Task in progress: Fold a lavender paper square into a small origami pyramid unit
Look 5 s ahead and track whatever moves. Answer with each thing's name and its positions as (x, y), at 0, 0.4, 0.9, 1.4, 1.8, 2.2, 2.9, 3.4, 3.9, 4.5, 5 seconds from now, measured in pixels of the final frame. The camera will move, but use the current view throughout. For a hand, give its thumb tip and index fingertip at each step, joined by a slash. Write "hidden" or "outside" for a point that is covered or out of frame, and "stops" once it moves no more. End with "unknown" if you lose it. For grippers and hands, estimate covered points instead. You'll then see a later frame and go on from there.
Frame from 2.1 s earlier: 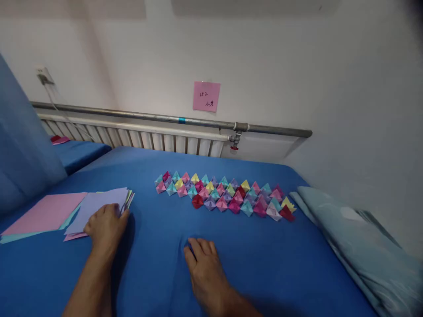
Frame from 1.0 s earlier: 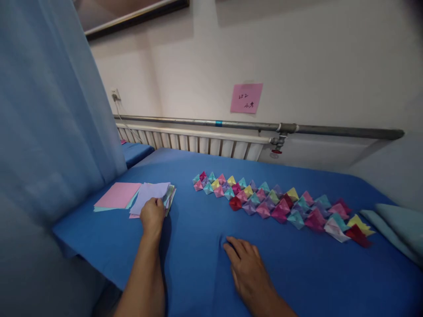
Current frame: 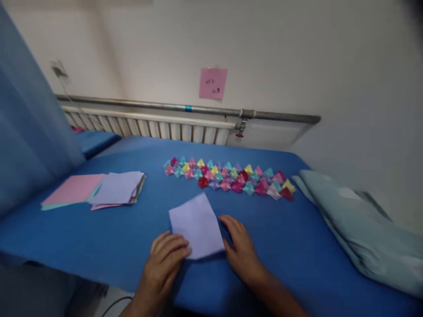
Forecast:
lavender paper square: (197, 226) (212, 275) (212, 257) (212, 258) (212, 259) (213, 259) (211, 264) (210, 269) (197, 261) (195, 257) (194, 256)
left hand: (177, 255)/(190, 249) (186, 296)/(203, 291) (190, 271)/(193, 255) (192, 261)/(188, 240) (191, 258)/(190, 240) (202, 264)/(203, 244) (210, 294)/(215, 278) (203, 293)/(215, 291) (194, 288)/(202, 280) (197, 275)/(194, 274) (197, 273)/(193, 273)
right hand: (225, 235)/(215, 216) (251, 295)/(227, 280) (241, 278)/(236, 257) (237, 266)/(230, 259) (237, 267)/(229, 262) (236, 267)/(229, 260) (236, 280)/(227, 278) (242, 305)/(227, 287) (228, 286)/(221, 283) (228, 273)/(227, 279) (216, 270)/(222, 267)

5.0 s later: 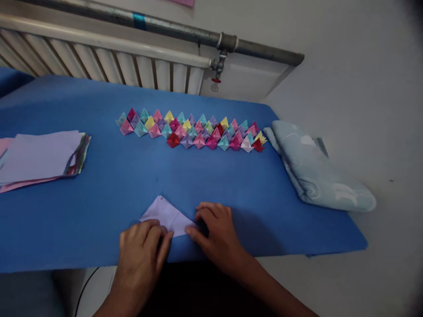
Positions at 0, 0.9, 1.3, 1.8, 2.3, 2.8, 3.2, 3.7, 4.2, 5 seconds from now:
lavender paper square: (167, 217) (172, 217) (172, 238) (183, 246) (184, 239) (186, 234) (183, 231) (181, 225) stops
left hand: (170, 232)/(167, 232) (183, 246)/(184, 233) (159, 252)/(165, 245) (165, 236)/(175, 230) (171, 246)/(181, 239) (175, 251)/(181, 246) (175, 247)/(180, 242) (175, 239)/(174, 240) (176, 238)/(170, 242) (160, 262)/(180, 245)
right hand: (190, 225)/(196, 221) (197, 241)/(190, 234) (194, 260)/(196, 220) (178, 224)/(169, 206) (207, 237)/(193, 218) (212, 245)/(203, 238) (208, 240)/(201, 240) (206, 232)/(206, 237) (206, 231)/(208, 236) (205, 248)/(196, 239)

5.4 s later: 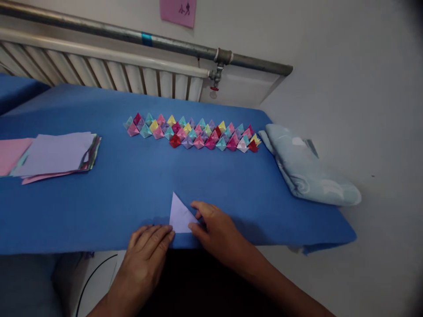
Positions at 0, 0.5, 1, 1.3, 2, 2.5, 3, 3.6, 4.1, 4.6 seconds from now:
lavender paper square: (181, 217) (180, 223) (167, 243) (162, 282) (162, 315) (176, 284) (175, 250) (168, 243) (178, 244) (177, 250)
left hand: (160, 243)/(176, 232) (166, 236)/(164, 218) (157, 249)/(160, 248) (153, 270)/(156, 271) (158, 289)/(163, 279) (161, 283)/(164, 286) (169, 264)/(168, 222) (164, 248)/(170, 226) (164, 250)/(172, 226) (168, 254)/(169, 226)
right hand: (193, 222)/(187, 205) (199, 236)/(187, 217) (192, 263)/(180, 250) (184, 305)/(168, 314) outside (189, 287)/(172, 306) (182, 244)/(172, 249) (185, 241)/(165, 228) (185, 236)/(175, 238) (192, 240)/(171, 235)

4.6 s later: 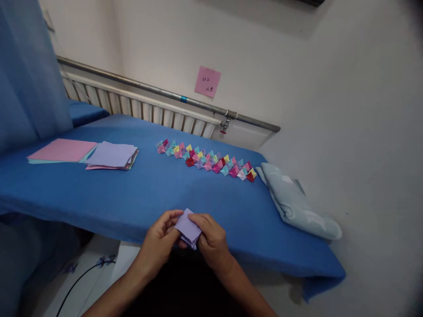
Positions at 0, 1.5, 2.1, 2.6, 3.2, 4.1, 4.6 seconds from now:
lavender paper square: (188, 229) (177, 248) (182, 233) (185, 225) stops
left hand: (184, 227)/(184, 213) (183, 225)/(180, 235) (179, 225)/(171, 235) (176, 218)/(170, 226) (179, 220)/(183, 222) (177, 221)/(178, 222) (176, 215)/(173, 219)
right hand: (199, 226)/(186, 216) (186, 237)/(188, 244) (191, 225)/(189, 226) (194, 218)/(190, 218) (191, 236)/(184, 227) (193, 228)/(189, 225) (194, 220)/(196, 227)

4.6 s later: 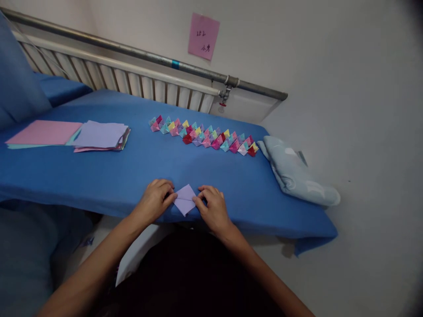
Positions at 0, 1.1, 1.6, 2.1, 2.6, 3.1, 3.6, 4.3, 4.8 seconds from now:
left hand: (176, 193)/(173, 196) (172, 206)/(185, 201) (174, 207)/(183, 202) (172, 207)/(182, 202) (183, 200)/(183, 201) (185, 198)/(184, 202) (187, 195)/(184, 199) (186, 194)/(185, 194) (187, 195)/(189, 193)
right hand: (195, 196)/(196, 202) (195, 196)/(199, 201) (191, 211)/(186, 205) (190, 209)/(187, 202) (197, 202)/(192, 202) (197, 201)/(194, 202) (197, 198)/(197, 202) (199, 198)/(200, 200) (193, 196)/(197, 198)

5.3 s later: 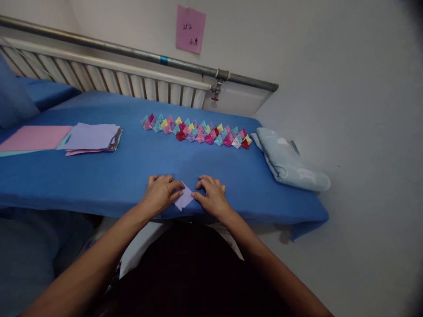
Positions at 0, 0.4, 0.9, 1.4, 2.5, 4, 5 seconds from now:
lavender paper square: (184, 197) (185, 198) (181, 196) (184, 183) (189, 194) (188, 189) (191, 190)
left hand: (180, 191)/(184, 187) (183, 192)/(187, 192) (177, 193)/(179, 186) (182, 183)/(177, 185) (178, 192)/(186, 188) (179, 190)/(174, 195) (183, 194)/(191, 193)
right hand: (192, 192)/(195, 189) (194, 202)/(191, 195) (202, 194)/(200, 190) (188, 191)/(190, 182) (194, 196)/(189, 195) (198, 191)/(200, 196) (199, 190)/(201, 195)

